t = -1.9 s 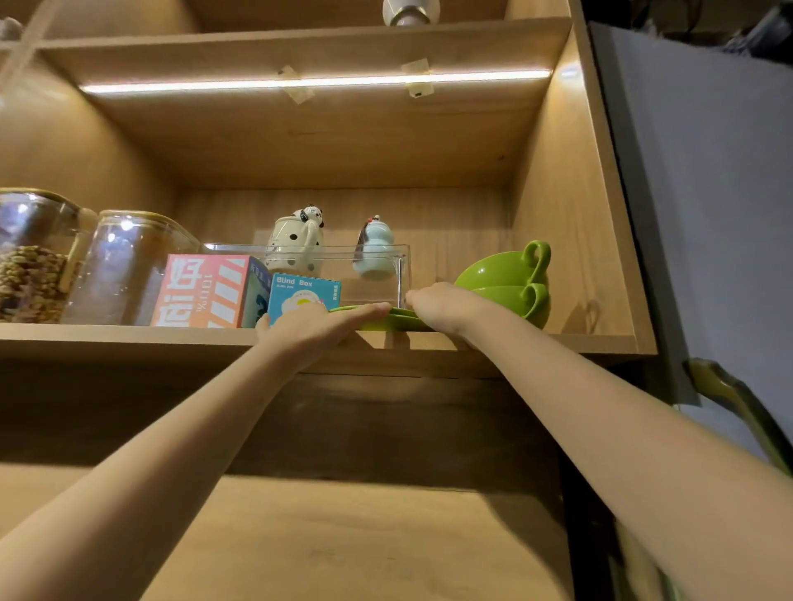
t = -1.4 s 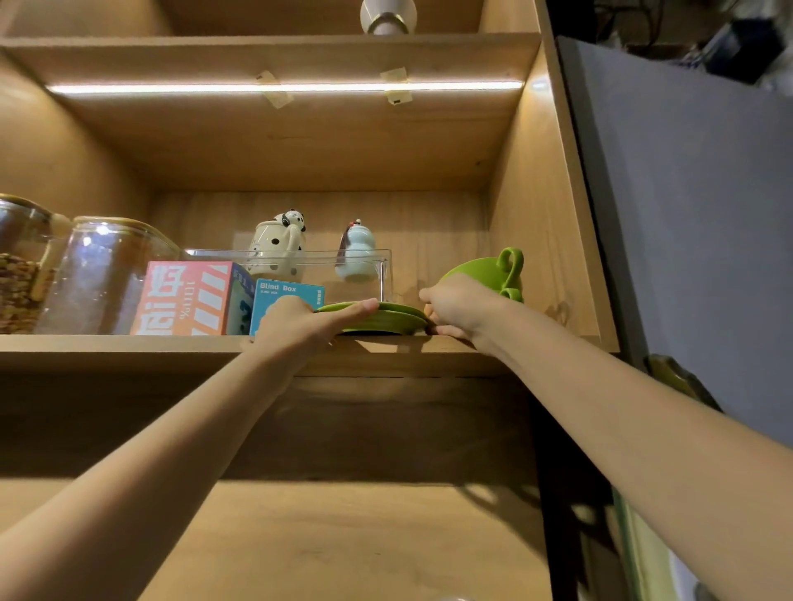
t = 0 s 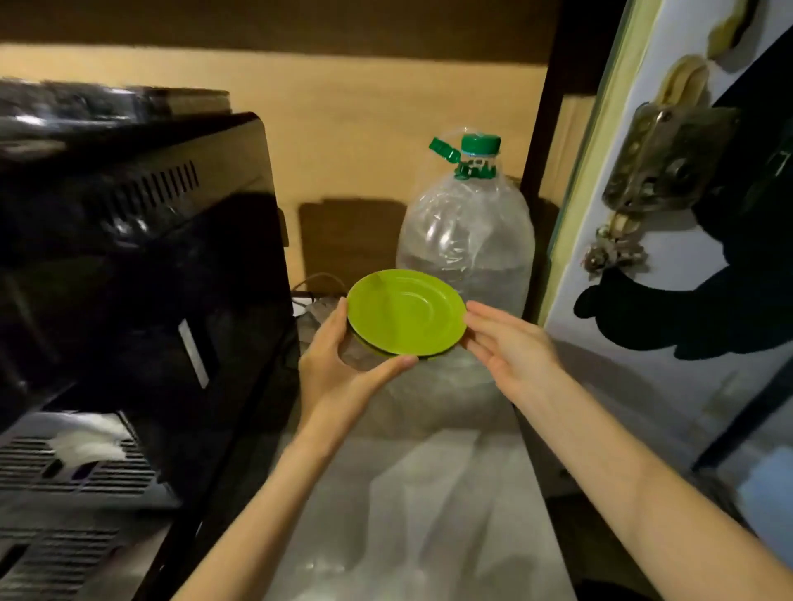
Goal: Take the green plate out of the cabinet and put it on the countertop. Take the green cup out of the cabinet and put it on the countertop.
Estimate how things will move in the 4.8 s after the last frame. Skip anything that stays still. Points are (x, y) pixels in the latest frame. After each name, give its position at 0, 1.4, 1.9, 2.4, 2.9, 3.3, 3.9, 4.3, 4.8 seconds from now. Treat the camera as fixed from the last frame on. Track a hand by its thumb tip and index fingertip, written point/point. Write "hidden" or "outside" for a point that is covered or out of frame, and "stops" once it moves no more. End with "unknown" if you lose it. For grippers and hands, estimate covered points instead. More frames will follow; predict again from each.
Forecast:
green saucer: (406, 311) (367, 463) stops
left hand: (425, 365)/(361, 297) (378, 514)/(326, 454) (398, 486)/(368, 456) (483, 302)/(468, 303) outside outside outside outside outside
right hand: (461, 319)/(459, 306) (405, 470)/(407, 458) (411, 467)/(418, 444) (478, 323)/(473, 298) (561, 59)/(553, 9) outside outside outside outside

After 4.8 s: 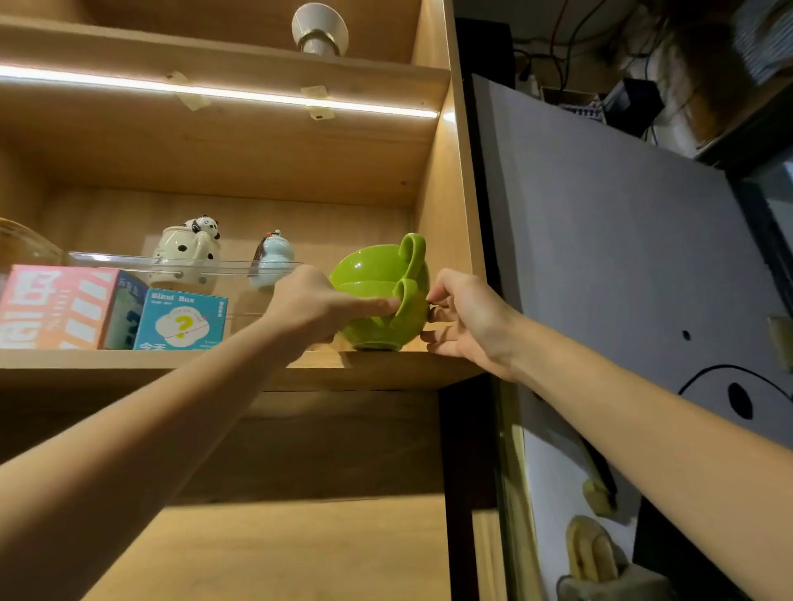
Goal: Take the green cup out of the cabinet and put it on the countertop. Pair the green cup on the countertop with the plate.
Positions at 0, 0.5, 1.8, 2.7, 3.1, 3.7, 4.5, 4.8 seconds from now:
green cup: (377, 265) (370, 299) hidden hidden hidden hidden hidden hidden
green cup: (382, 318) (370, 401) hidden hidden hidden hidden hidden hidden
left hand: (403, 300)/(355, 319) (410, 361)/(317, 393) unknown
right hand: (421, 299)/(409, 297) (473, 331)/(466, 358) unknown

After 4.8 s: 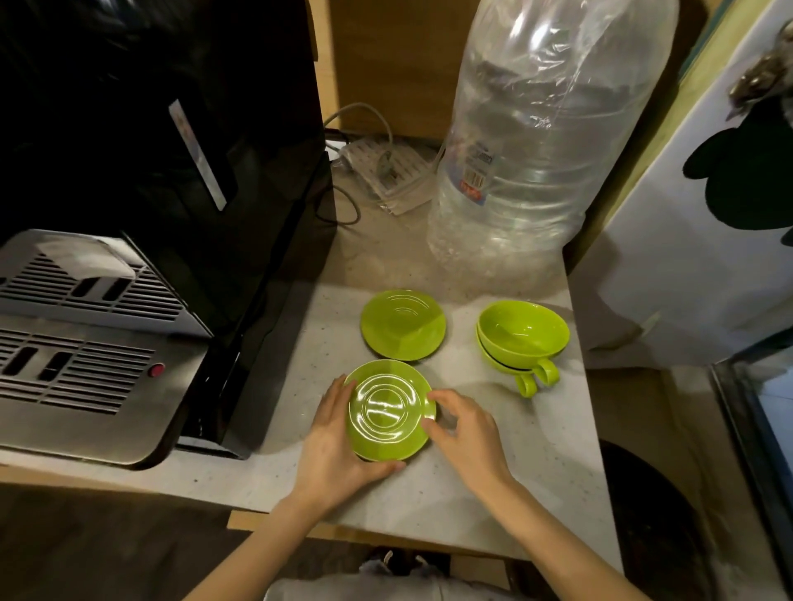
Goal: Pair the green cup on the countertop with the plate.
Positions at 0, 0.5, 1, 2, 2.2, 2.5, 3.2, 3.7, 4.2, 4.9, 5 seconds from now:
green saucer: (388, 409) (394, 410) (402, 441) stops
green cup: (523, 331) (523, 331) (523, 331) (437, 337) (402, 370) (393, 391) (391, 399) stops
green cup: (511, 366) (511, 366) (511, 366) (511, 366) (511, 366) (511, 366) (511, 366) (511, 366) (526, 335) (416, 299) (409, 304)
left hand: (408, 465)/(358, 378) (422, 462)/(369, 381) (489, 325)/(478, 321) (414, 363)/(389, 322) (382, 396)/(356, 355) (372, 418)/(344, 373) (373, 426)/(343, 383) (476, 331)/(469, 317) (476, 337)/(481, 323) (384, 315)/(379, 301) (379, 318)/(376, 307)
right hand: (421, 418)/(426, 392) (427, 415)/(432, 387) (573, 310)/(569, 308) (480, 352)/(480, 337) (443, 381)/(445, 369) (431, 401)/(433, 391) (429, 409)/(433, 398) (531, 340)/(522, 330) (547, 358)/(548, 348) (450, 311)/(445, 299) (443, 313)/(439, 301)

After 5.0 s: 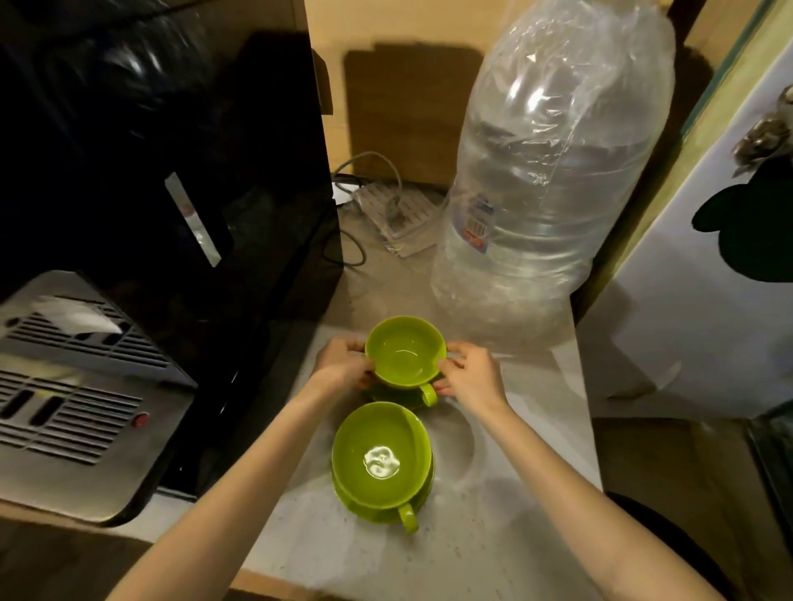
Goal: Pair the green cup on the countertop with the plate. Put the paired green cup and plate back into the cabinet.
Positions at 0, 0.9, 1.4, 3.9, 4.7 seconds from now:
green saucer: (396, 393) (396, 393) (414, 370) hidden hidden
left hand: (376, 365)/(374, 351) (352, 366)/(358, 368) (384, 373)/(378, 359) unknown
right hand: (442, 361)/(439, 347) (456, 364)/(450, 365) (454, 375)/(453, 368) unknown

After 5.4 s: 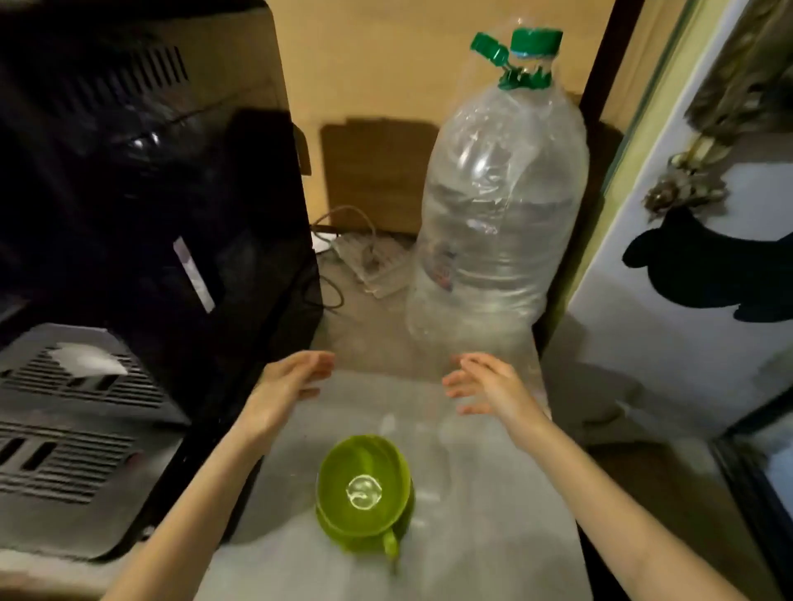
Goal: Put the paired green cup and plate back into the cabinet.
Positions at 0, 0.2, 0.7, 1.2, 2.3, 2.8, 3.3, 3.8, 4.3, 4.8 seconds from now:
green saucer: (363, 534) (363, 534) (364, 538) (380, 463) outside outside outside outside outside outside
green cup: (363, 486) (363, 486) (364, 485) (387, 413) hidden outside outside outside outside outside
left hand: (316, 357)/(338, 359) (300, 462)/(314, 464) (333, 528)/(324, 495) (350, 451)/(349, 424) outside outside outside outside outside outside
right hand: (461, 362)/(446, 363) (436, 442)/(430, 449) (414, 495)/(409, 484) (430, 433)/(427, 419) outside outside outside outside outside outside

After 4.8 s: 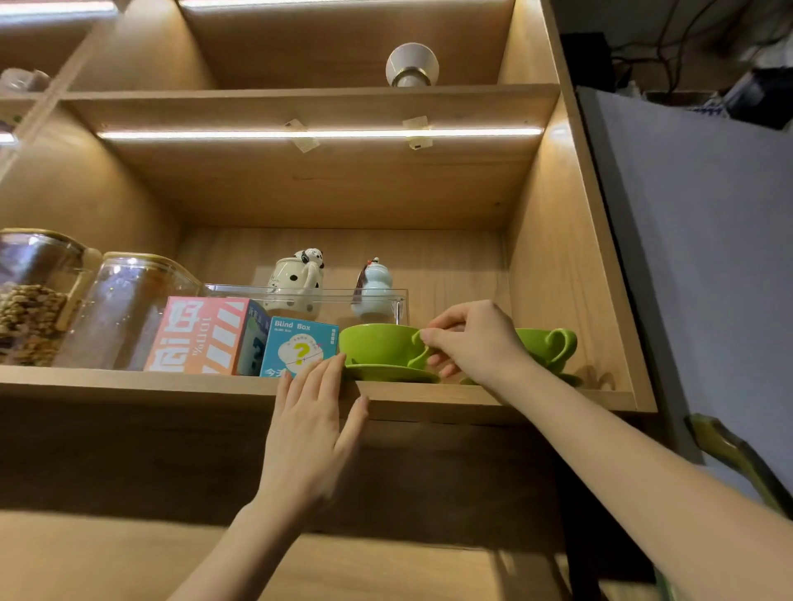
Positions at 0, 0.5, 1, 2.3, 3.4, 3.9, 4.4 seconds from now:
green saucer: (564, 378) (564, 378) (564, 378) (571, 381) (530, 380) stops
green cup: (543, 348) (543, 348) (543, 348) (543, 350) (523, 349) stops
left hand: (366, 396)/(346, 341) (368, 397)/(346, 341) (371, 391)/(351, 341) (591, 424)/(547, 339) (376, 393)/(339, 327) (380, 418)/(351, 345) (392, 444)/(361, 349)
right hand: (421, 331)/(423, 328) (446, 333)/(443, 323) (502, 342)/(488, 327) (583, 406)/(557, 348) (474, 392)/(462, 336) (408, 410)/(402, 344) (419, 418)/(417, 348)

